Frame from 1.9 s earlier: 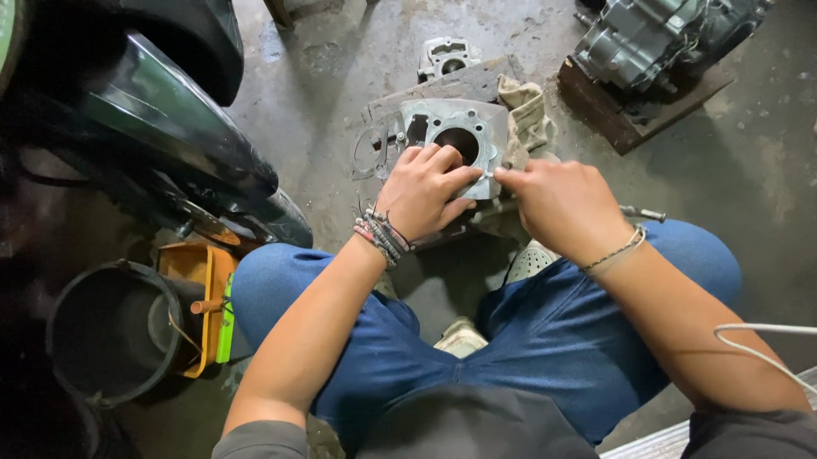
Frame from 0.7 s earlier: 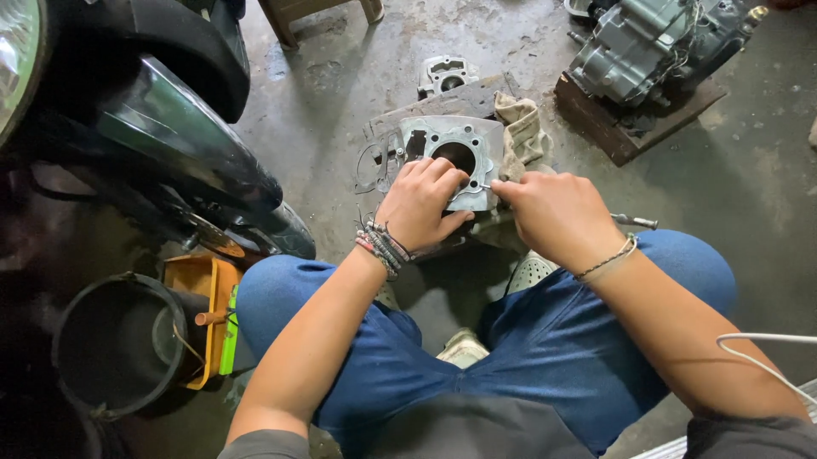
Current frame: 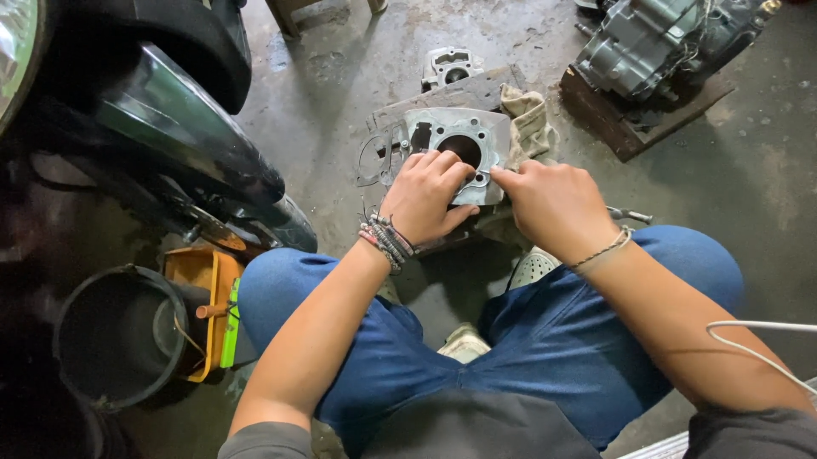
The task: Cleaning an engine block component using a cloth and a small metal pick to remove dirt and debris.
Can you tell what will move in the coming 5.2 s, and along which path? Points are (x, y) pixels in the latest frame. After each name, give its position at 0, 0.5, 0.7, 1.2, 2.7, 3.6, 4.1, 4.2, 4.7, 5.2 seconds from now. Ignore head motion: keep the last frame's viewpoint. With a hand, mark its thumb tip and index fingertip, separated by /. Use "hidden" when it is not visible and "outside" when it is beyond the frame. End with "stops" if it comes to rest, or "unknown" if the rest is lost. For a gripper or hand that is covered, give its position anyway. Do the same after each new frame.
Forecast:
metal T-handle pick tool: (554, 191) (556, 192) (556, 192) (555, 190) (559, 191) (556, 191) (558, 185) (558, 183) (559, 180) (550, 173)
right hand: (525, 188)/(502, 178) (529, 189)/(512, 187) (526, 186)/(506, 181) (525, 185)/(503, 179) (532, 192)/(510, 184) (529, 188)/(504, 175) (534, 180)/(505, 166) (532, 177)/(504, 162) (531, 172)/(506, 161) (525, 165)/(499, 154)

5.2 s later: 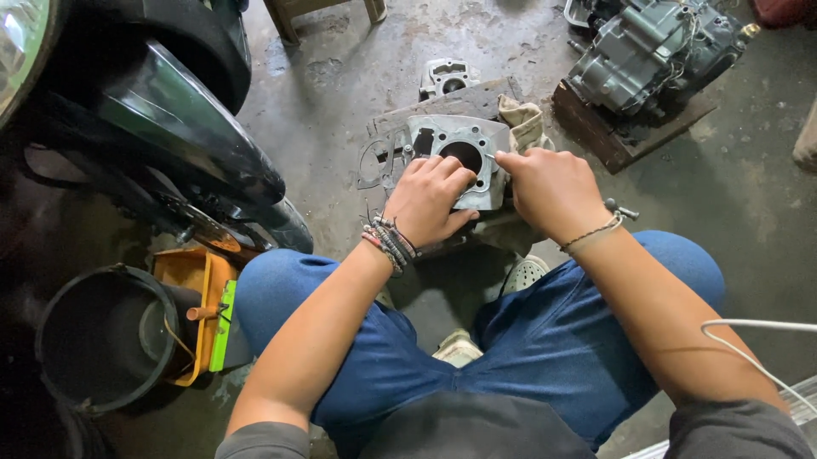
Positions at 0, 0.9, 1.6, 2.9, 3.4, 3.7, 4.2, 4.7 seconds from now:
metal T-handle pick tool: (551, 181) (545, 180) (544, 177) (551, 189) (560, 192) (559, 189) (563, 192) (559, 187)
right hand: (528, 173)/(501, 161) (519, 175)/(496, 163) (519, 173)/(497, 159) (521, 183)/(499, 171) (529, 186)/(511, 179) (530, 183)/(508, 170) (532, 190)/(512, 179) (532, 179)/(508, 169)

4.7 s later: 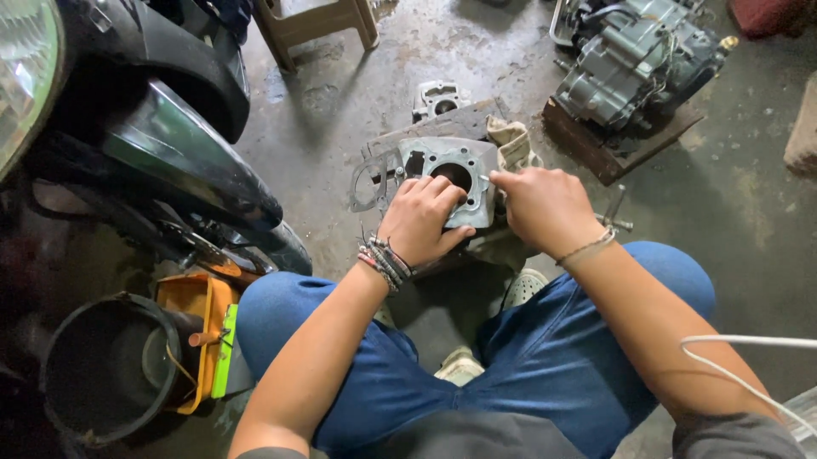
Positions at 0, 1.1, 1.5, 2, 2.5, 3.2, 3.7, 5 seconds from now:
left hand: (468, 233)/(462, 200) (469, 232)/(465, 198) (472, 233)/(474, 191) (472, 233)/(474, 188) (472, 233)/(473, 188) (470, 233)/(475, 186) (472, 234)/(474, 187) (468, 234)/(467, 188)
right hand: (520, 193)/(496, 184) (519, 198)/(500, 187) (518, 207)/(502, 197) (515, 210)/(495, 206) (523, 206)/(504, 201) (520, 198)/(498, 192) (527, 201)/(510, 190) (521, 200)/(489, 172)

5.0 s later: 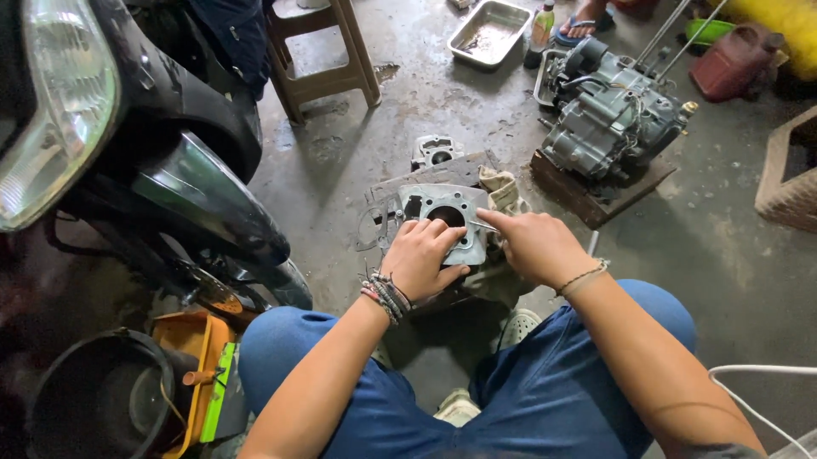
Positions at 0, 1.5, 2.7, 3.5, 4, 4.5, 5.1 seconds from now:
metal T-handle pick tool: (531, 241) (511, 248) (509, 258) (515, 269) (510, 271) (508, 285) (502, 270)
right hand: (513, 240)/(484, 214) (496, 234)/(475, 213) (495, 241)/(477, 212) (500, 259)/(485, 240) (500, 256)/(485, 233) (499, 269)/(484, 235) (494, 258)/(479, 225)

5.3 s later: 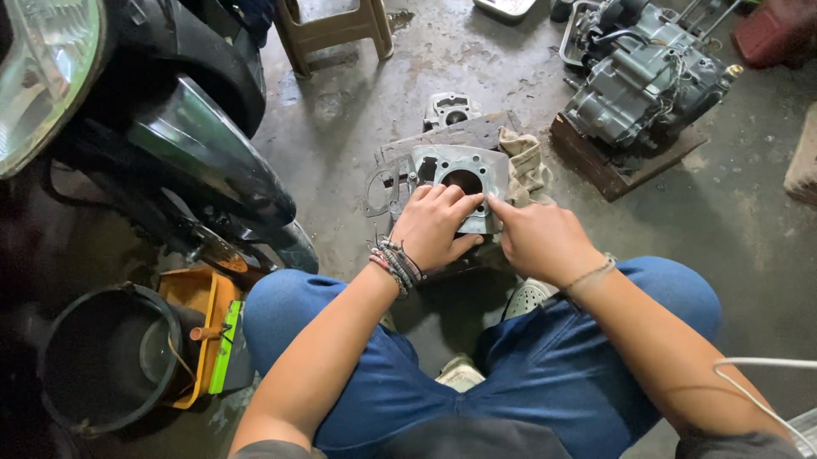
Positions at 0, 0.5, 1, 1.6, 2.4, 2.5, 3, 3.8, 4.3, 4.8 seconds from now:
metal T-handle pick tool: (518, 245) (524, 235) (528, 241) (530, 230) (532, 228) (535, 233) (527, 233) (531, 229) (530, 227) (524, 229)
right hand: (511, 233)/(496, 202) (510, 224)/(493, 198) (518, 233)/(496, 207) (521, 221)/(494, 196) (519, 215)/(497, 189) (522, 222)/(498, 197) (514, 220)/(493, 195) (517, 219)/(498, 198) (516, 221)/(493, 196) (508, 215)/(489, 189)

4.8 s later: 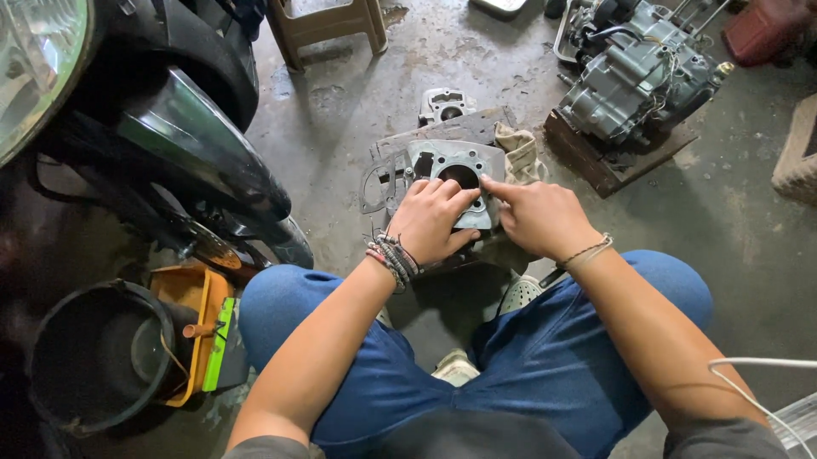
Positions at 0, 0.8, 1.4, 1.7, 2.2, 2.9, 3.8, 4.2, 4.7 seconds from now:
metal T-handle pick tool: (522, 226) (529, 223) (521, 212) (520, 217) (516, 209) (520, 206) (518, 208) stops
right hand: (506, 212)/(487, 186) (511, 210)/(490, 187) (510, 203)/(488, 176) (507, 206)/(488, 177) (503, 197)/(488, 166) (507, 189)/(493, 169) (505, 190)/(492, 171) (505, 192)/(488, 171) (498, 189)/(483, 164)

